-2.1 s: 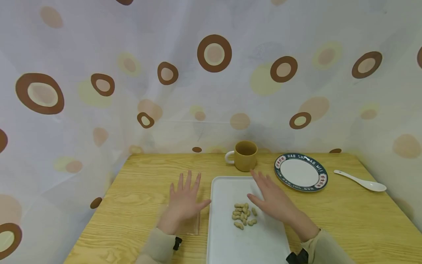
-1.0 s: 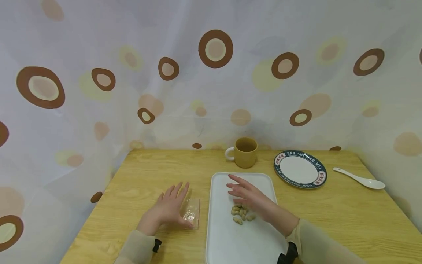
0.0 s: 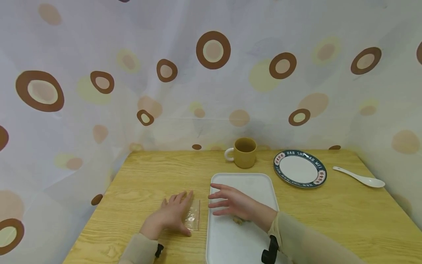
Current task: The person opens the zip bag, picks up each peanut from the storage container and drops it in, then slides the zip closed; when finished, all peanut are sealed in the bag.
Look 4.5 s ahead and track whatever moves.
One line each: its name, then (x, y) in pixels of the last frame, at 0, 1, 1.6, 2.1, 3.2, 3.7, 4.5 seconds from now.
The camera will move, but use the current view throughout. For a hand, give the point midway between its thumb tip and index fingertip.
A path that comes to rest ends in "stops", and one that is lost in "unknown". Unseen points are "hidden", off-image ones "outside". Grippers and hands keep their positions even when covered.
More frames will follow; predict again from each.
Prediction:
small clear zip bag: (189, 216) (189, 215) (193, 208) (196, 207) (200, 206) stops
left hand: (198, 209) (200, 209) (202, 201) (207, 202) (210, 202) (208, 201) (207, 199)
right hand: (217, 186) (213, 193) (212, 194) (211, 198) stops

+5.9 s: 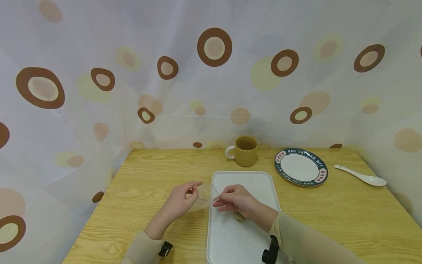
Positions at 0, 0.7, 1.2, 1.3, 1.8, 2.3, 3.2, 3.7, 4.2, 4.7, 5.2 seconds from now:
peanut in shell: hidden hidden hidden hidden hidden hidden (254, 206) (254, 206) (253, 204) (243, 189) (227, 186)
left hand: (202, 191) (208, 189) (214, 198) (214, 198) (220, 198) (216, 193) stops
right hand: (223, 195) (217, 192) (215, 195) (215, 195) (215, 195) (226, 183) (252, 194) (255, 200) (256, 200) (246, 186) (233, 184)

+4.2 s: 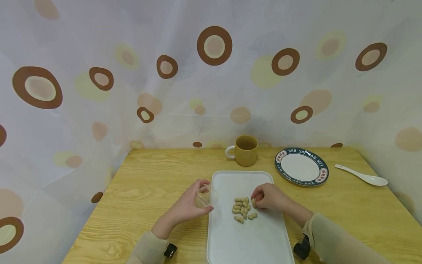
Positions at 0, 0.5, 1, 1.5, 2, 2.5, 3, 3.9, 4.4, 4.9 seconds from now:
peanut in shell: (254, 204) (243, 190) (227, 186) (211, 191) hidden hidden hidden hidden hidden hidden
peanut in shell: (247, 199) (247, 199) (247, 199) (247, 199) (247, 199) (247, 199) (247, 200) (246, 200) (247, 197) (238, 192)
right hand: (256, 200) (246, 186) (233, 184) (219, 188) (233, 184) (243, 186) (246, 192) (249, 199) (249, 194) (241, 188)

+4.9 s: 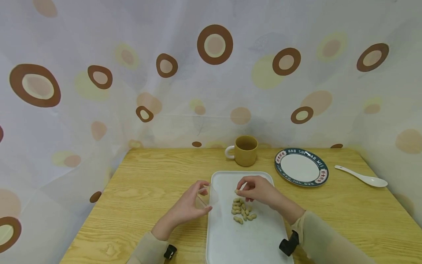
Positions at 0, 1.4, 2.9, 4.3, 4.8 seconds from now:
right hand: (241, 189) (225, 192) (248, 199) (255, 214) (250, 209)

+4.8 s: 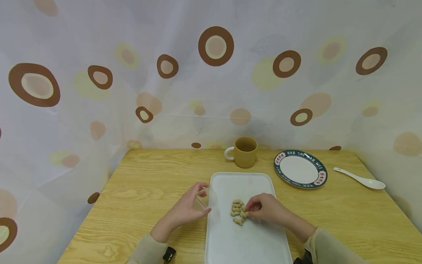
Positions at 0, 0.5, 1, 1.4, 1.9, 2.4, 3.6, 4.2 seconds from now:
peanut in shell: (245, 214) (235, 200) (220, 194) (211, 196) hidden hidden hidden hidden
right hand: (250, 210) (240, 196) (227, 192) (218, 194) (224, 193) (234, 195) (250, 203) (252, 209)

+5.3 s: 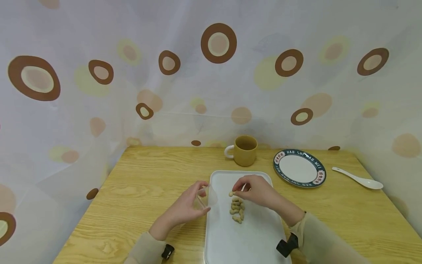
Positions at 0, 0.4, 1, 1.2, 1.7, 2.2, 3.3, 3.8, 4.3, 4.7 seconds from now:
peanut in shell: (231, 194) (221, 192) (212, 192) hidden hidden hidden hidden hidden hidden hidden
peanut in shell: (242, 207) hidden hidden hidden hidden hidden (249, 204) (251, 203) (243, 193) (232, 191)
right hand: (238, 191) (227, 189) (219, 190) (223, 189) (231, 190) (237, 196) (250, 202) (253, 201) (247, 192) (236, 189)

